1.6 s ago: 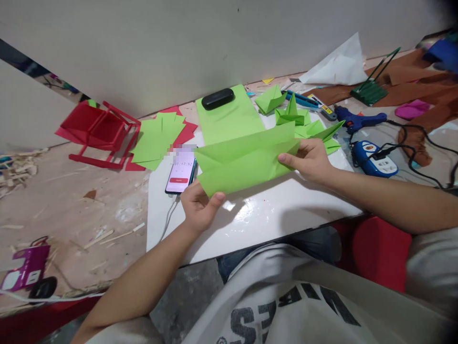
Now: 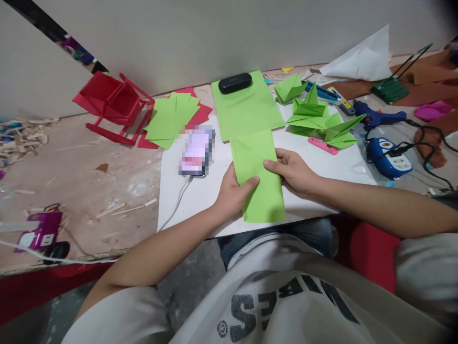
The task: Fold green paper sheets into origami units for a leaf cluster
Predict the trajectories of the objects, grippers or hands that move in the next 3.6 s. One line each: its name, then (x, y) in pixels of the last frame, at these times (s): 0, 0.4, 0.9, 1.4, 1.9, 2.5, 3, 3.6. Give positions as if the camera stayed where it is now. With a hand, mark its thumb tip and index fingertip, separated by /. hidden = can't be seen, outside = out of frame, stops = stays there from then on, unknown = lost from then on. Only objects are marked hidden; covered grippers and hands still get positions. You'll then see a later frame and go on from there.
green paper sheet: (258, 176) (258, 175) (254, 173) (256, 175) (272, 182) (279, 196) (278, 192) (278, 191)
left hand: (262, 175)/(251, 161) (260, 173)/(248, 161) (254, 170)/(239, 156) (255, 172)/(247, 160) (257, 174)/(256, 165) (244, 172)/(248, 157) (245, 174)/(248, 157) (247, 177)/(253, 157)
right hand: (259, 169)/(260, 161) (263, 163)/(264, 165) (264, 158)/(270, 169) (261, 168)/(269, 168) (268, 162)/(267, 162) (266, 171)/(262, 177) (266, 174)/(260, 175) (266, 176)/(261, 176)

